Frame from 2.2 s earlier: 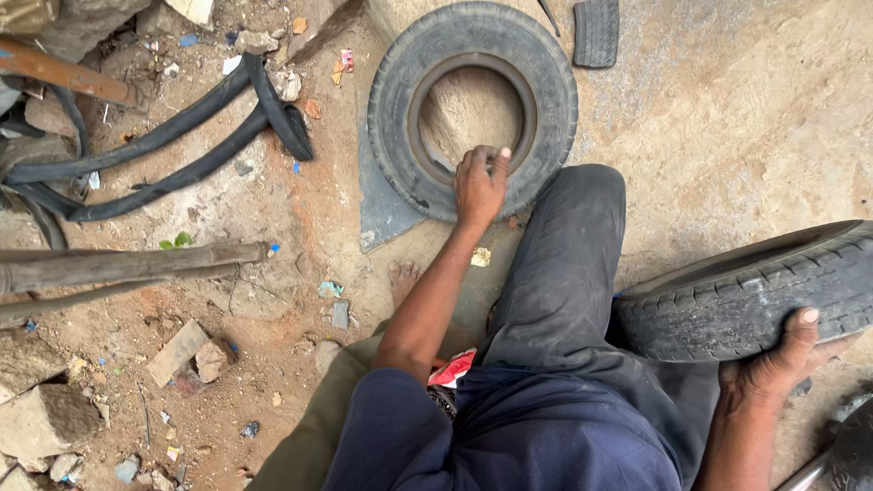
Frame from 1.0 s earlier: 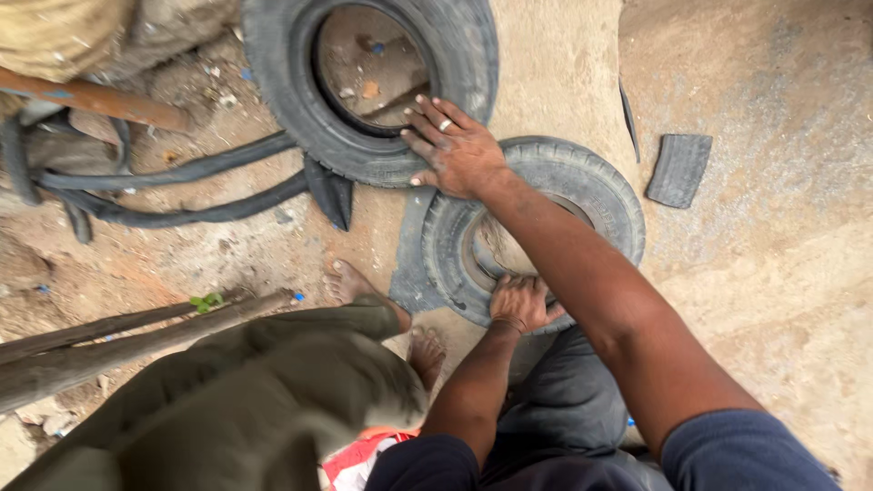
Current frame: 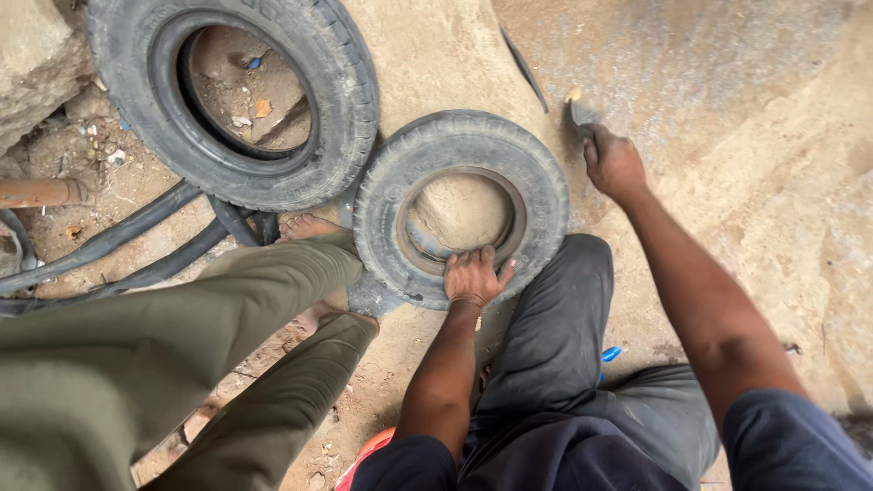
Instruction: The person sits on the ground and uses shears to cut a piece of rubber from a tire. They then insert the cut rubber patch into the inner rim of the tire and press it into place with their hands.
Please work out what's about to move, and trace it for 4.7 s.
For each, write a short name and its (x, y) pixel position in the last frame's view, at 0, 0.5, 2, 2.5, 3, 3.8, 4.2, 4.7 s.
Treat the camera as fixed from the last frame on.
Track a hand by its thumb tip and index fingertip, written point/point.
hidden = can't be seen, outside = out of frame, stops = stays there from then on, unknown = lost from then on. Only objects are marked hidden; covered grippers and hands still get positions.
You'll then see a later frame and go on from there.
worn smooth tire with brown bead: (461, 211) (420, 216) (780, 408) (782, 413) (796, 457) (689, 382) (698, 386) (752, 390)
rectangular rubber patch: (582, 119) (706, 376) (740, 385) (677, 387) hidden hidden hidden (564, 381)
left hand: (511, 261)/(487, 251) (482, 205)/(459, 196) (854, 380)/(808, 327) (798, 434)/(868, 378) (754, 482)/outside (707, 437)/(805, 423) (704, 437)/(803, 422) (754, 424)/(835, 353)
right hand: (587, 141)/(586, 125) (748, 424)/(744, 401) (796, 429)/(778, 391) (704, 417)/(702, 413) (636, 332)/(646, 316) (610, 323)/(629, 305) (609, 338)/(627, 313) (657, 415)/(671, 408)

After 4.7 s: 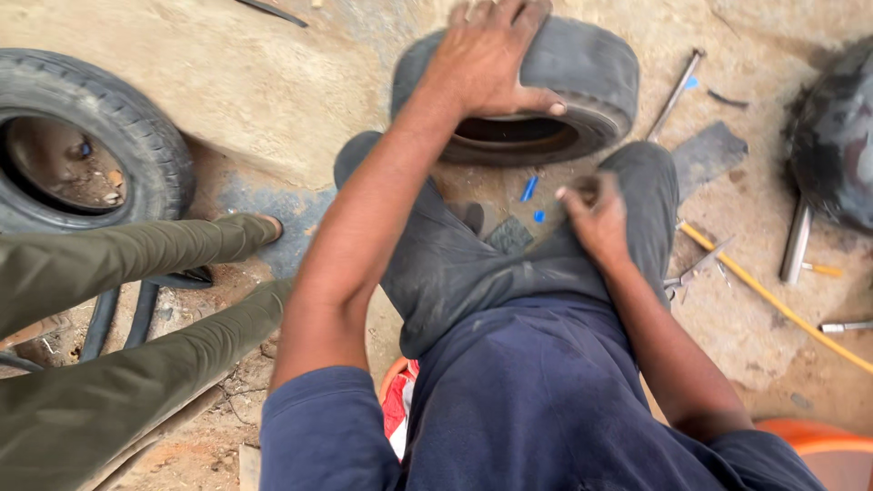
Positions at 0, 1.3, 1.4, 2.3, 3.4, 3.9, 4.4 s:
worn smooth tire with brown bead: (516, 89) hidden hidden (558, 116) (553, 133) (550, 86) (503, 167)
rectangular rubber patch: (509, 236) (509, 236) (509, 236) hidden (697, 98) (701, 75) (684, 145)
right hand: (562, 193)/(583, 181) (528, 198)/(531, 185) (524, 205)/(528, 198) (513, 213)/(518, 193) (658, 129)/(663, 115) (695, 84)/(690, 49) (633, 117)/(632, 98)

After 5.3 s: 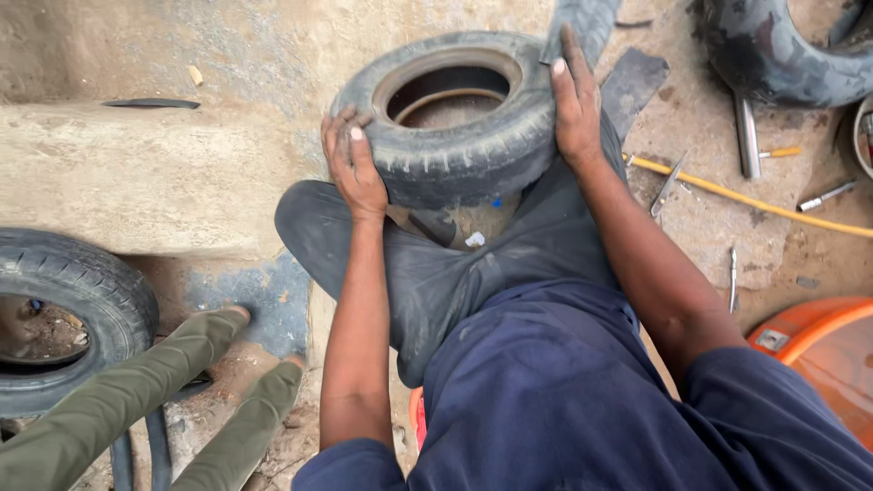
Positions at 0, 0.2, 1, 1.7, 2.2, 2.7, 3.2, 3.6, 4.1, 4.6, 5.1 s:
worn smooth tire with brown bead: (453, 117) (453, 119) (406, 78) (389, 71) (393, 62) (410, 58) (399, 68) (422, 112) (417, 155) (416, 158) (431, 114)
rectangular rubber patch: (581, 27) (589, 33) (551, 124) (492, 179) (492, 162) (488, 166) (449, 230) (449, 230) hidden hidden hidden
left hand: (357, 136)/(369, 122) (348, 139)/(357, 119) (494, 66)/outside (473, 68)/(371, 19) (434, 119)/(340, 32) (420, 151)/(324, 50) (428, 153)/(320, 82) (438, 196)/(386, 153) (395, 130)/(390, 111) (373, 148)/(392, 117) (388, 146)/(376, 118)
right hand: (559, 69)/(568, 33) (563, 69)/(574, 32) (537, 137)/(551, 116) (494, 200)/(504, 177) (493, 198)/(502, 176) (489, 211)/(495, 195) (473, 74)/(454, 69) (468, 126)/(458, 90) (444, 175)/(453, 125) (450, 192)/(466, 128) (473, 171)/(496, 102)

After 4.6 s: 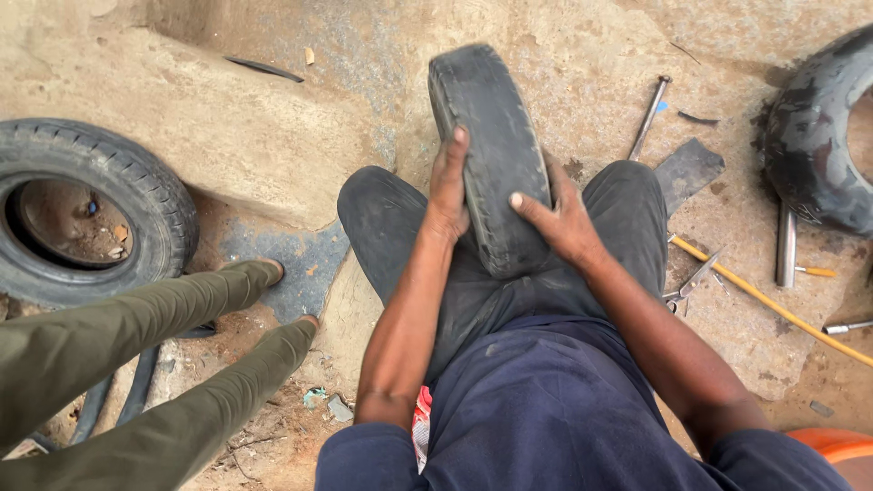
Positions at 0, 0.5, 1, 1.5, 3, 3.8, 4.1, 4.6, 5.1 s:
worn smooth tire with brown bead: (491, 160) (513, 123) (508, 136) (486, 138) hidden outside (163, 162) stops
gray tire with cracked tread: (79, 214) (79, 214) (79, 214) (79, 214) (79, 214) (79, 214) (54, 242) (115, 224) (168, 224)
rectangular rubber patch: hidden hidden hidden hidden (483, 160) (477, 160) (479, 164) (489, 172) (495, 178)
left hand: (457, 139)/(471, 120) (473, 141)/(457, 117) (515, 110)/(505, 97) (463, 115)/(454, 103) unknown
right hand: (512, 199)/(538, 147) (538, 186)/(572, 132) (532, 174)/(555, 137) (512, 205)/(517, 175) (521, 152)/(521, 149) (517, 159)/(526, 148) (523, 166)/(528, 154) (530, 176)/(535, 163) (530, 181)/(534, 165)

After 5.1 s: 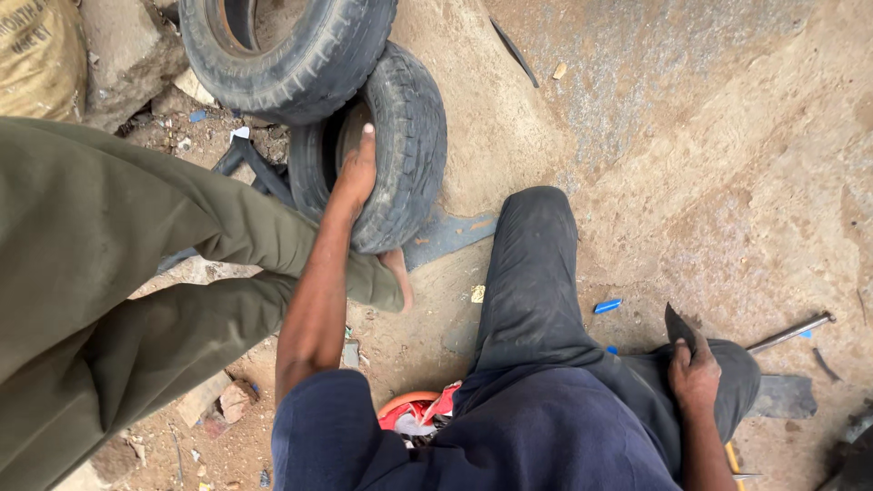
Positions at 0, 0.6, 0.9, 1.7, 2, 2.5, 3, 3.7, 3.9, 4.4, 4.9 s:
gray tire with cracked tread: (368, 150) (485, 218) (586, 244) (701, 266) (708, 278) (704, 286) (701, 283) (756, 278) (768, 283) (724, 301) (741, 295)
rectangular rubber patch: (679, 329) (680, 337) (687, 326) (724, 309) (729, 322) (728, 325) hidden hidden hidden hidden hidden
left hand: (366, 129)/(380, 150) (441, 200)/(478, 210) (565, 250)/(543, 280) (661, 291)/(654, 240) (655, 270)/(655, 252) (672, 288)/(665, 251) (669, 324)/(659, 259) (695, 320)/(699, 246) (720, 320)/(718, 250) (778, 298)/(746, 232) (715, 324)/(718, 264)
right hand: (680, 339)/(690, 327) (680, 349)/(688, 337) (697, 332)/(694, 321) (764, 307)/(737, 280) (767, 316)/(741, 290) (767, 312)/(738, 284) (759, 296)/(729, 269) (799, 294)/(772, 268) (796, 308)/(768, 280) (728, 319)/(707, 297) (812, 320)/(776, 289)

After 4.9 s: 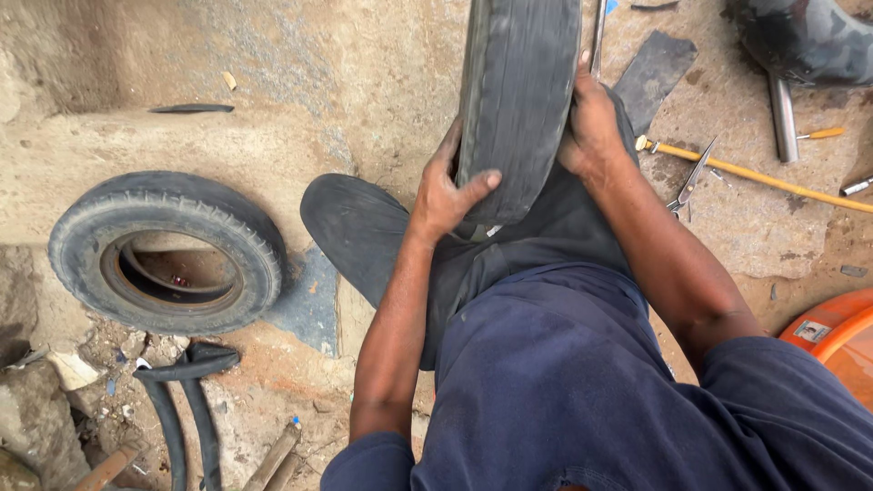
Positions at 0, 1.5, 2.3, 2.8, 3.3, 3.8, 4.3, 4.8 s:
gray tire with cracked tread: (518, 102) (452, 98) (455, 105) (472, 122) (488, 144) (488, 146) (496, 132) (501, 125)
rectangular rubber patch: hidden (459, 130) (451, 118) (448, 112) (495, 142) hidden hidden hidden
left hand: (502, 174)/(467, 114) (432, 46)/(369, 24) (556, 131)/(580, 31) (440, 218)/(447, 129) (427, 148)/(409, 105) (424, 131)/(414, 95) (421, 121)/(419, 100) (423, 123)/(417, 100)
right hand: (580, 60)/(538, 63) (466, 119)/(455, 116) (493, 148)/(496, 127) (491, 170)/(483, 148) (476, 163)/(496, 144) (465, 116)/(470, 124) (460, 112)/(459, 119) (447, 122)/(459, 108)

